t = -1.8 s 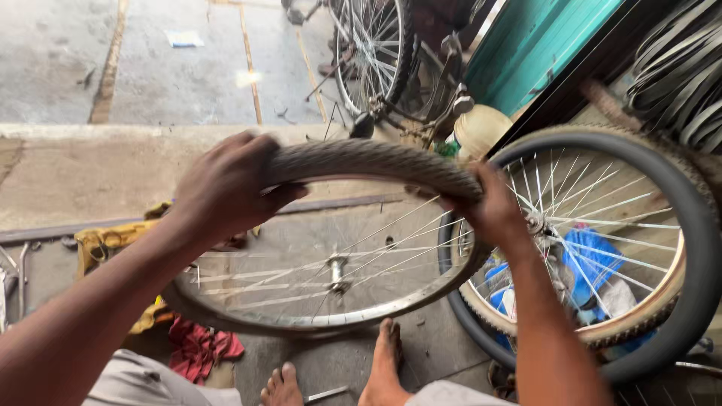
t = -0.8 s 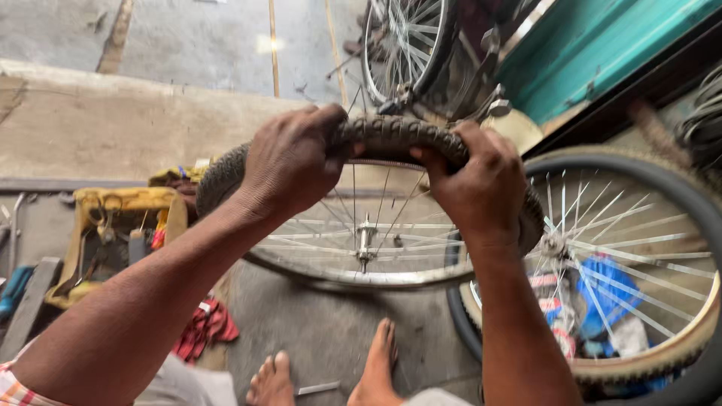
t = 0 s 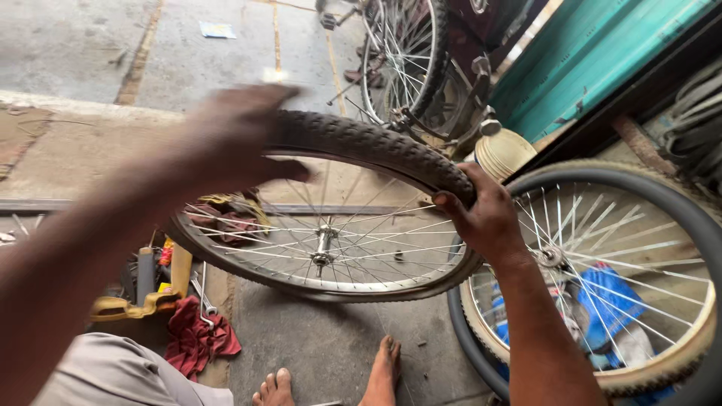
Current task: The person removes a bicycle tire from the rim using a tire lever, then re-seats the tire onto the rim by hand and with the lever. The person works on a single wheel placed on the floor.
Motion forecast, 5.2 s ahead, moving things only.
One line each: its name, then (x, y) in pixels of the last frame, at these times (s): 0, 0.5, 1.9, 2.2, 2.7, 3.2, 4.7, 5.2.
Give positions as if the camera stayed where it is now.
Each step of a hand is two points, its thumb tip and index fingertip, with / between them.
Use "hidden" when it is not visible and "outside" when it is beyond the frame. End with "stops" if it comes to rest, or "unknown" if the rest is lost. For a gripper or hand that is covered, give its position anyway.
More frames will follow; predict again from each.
spoked bicycle wheel with knobby tire: (324, 237) (323, 223) (326, 231) (307, 223) (337, 303) (431, 321) stops
left hand: (313, 174)/(297, 97) (351, 128)/(332, 111) (373, 143)/(337, 128) (369, 162)/(352, 114) (446, 369)/(467, 358) (399, 374)/(404, 345) (396, 403)/(391, 358) (389, 393)/(379, 339)
right hand: (432, 196)/(447, 172) (418, 154)/(439, 144) (418, 162)/(449, 148) (426, 178)/(451, 140) (510, 327)/(542, 294) (519, 286)/(536, 244) (480, 280)/(497, 235) (500, 280)/(514, 232)

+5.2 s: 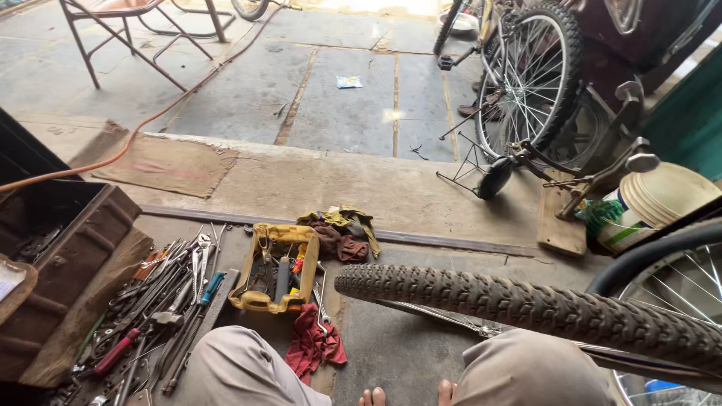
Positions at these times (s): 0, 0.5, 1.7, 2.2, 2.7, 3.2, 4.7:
spoked bicycle wheel with knobby tire: (502, 316) (502, 316) (447, 251) (495, 239) (541, 227) (509, 278) (507, 298)
left hand: outside/(451, 359) (512, 345)/(514, 252) (528, 172)/(492, 155) unknown
right hand: (616, 326)/(641, 271) (631, 340)/(665, 268) (554, 189)/(549, 164) (557, 233)/(578, 188) (595, 248)/(624, 220) (606, 221)/(665, 201) (683, 355)/(707, 394)

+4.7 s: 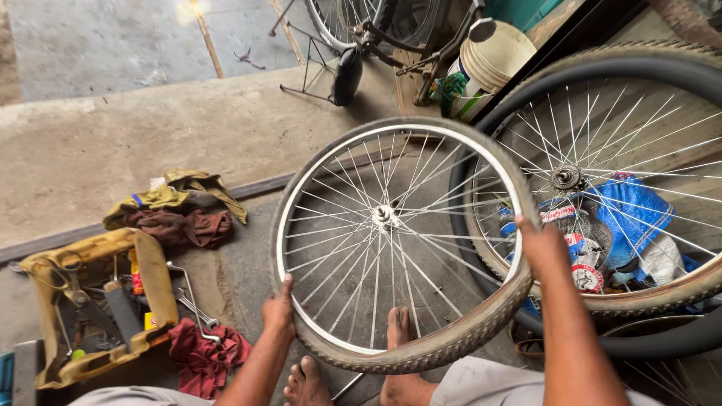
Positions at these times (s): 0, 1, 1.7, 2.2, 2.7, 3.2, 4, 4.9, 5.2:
spoked bicycle wheel with knobby tire: (387, 222) (329, 223) (340, 217) (341, 219) (346, 223) stops
metal tire lever: (347, 387) (347, 387) (358, 363) (374, 296) (386, 318) (397, 338) (389, 338) (366, 351) (383, 321)
left hand: (288, 273)/(290, 284) (271, 250)/(272, 248) (349, 330)/(356, 319) (359, 324)/(356, 324) (357, 329)/(358, 329) (363, 327)/(361, 326) (351, 328)/(353, 326) (356, 332)/(356, 334) (352, 336)/(355, 331)
right hand: (520, 219)/(534, 239) (401, 292)/(402, 291) (380, 382)/(379, 371) (395, 301)/(391, 299) (371, 327)/(380, 324) (406, 364)/(398, 350) (405, 336)/(406, 340) (377, 362)/(367, 380) (403, 337)/(408, 341)

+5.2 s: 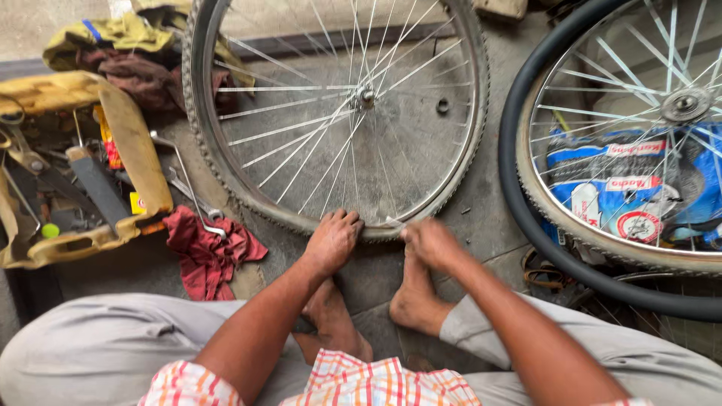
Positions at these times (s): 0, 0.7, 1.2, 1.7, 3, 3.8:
metal tire lever: (397, 224) (389, 223) (382, 222) (404, 238) (398, 252) (379, 212)
left hand: (356, 233)/(359, 228) (354, 238)/(358, 227) (352, 241)/(356, 233) (354, 240)/(360, 229) (192, 125)/(183, 131) (210, 122)/(188, 136)
right hand: (407, 235)/(411, 238) (389, 213)/(390, 213) (387, 212)/(394, 214) (391, 246)/(395, 231) (380, 269)/(379, 271) (389, 200)/(395, 204)

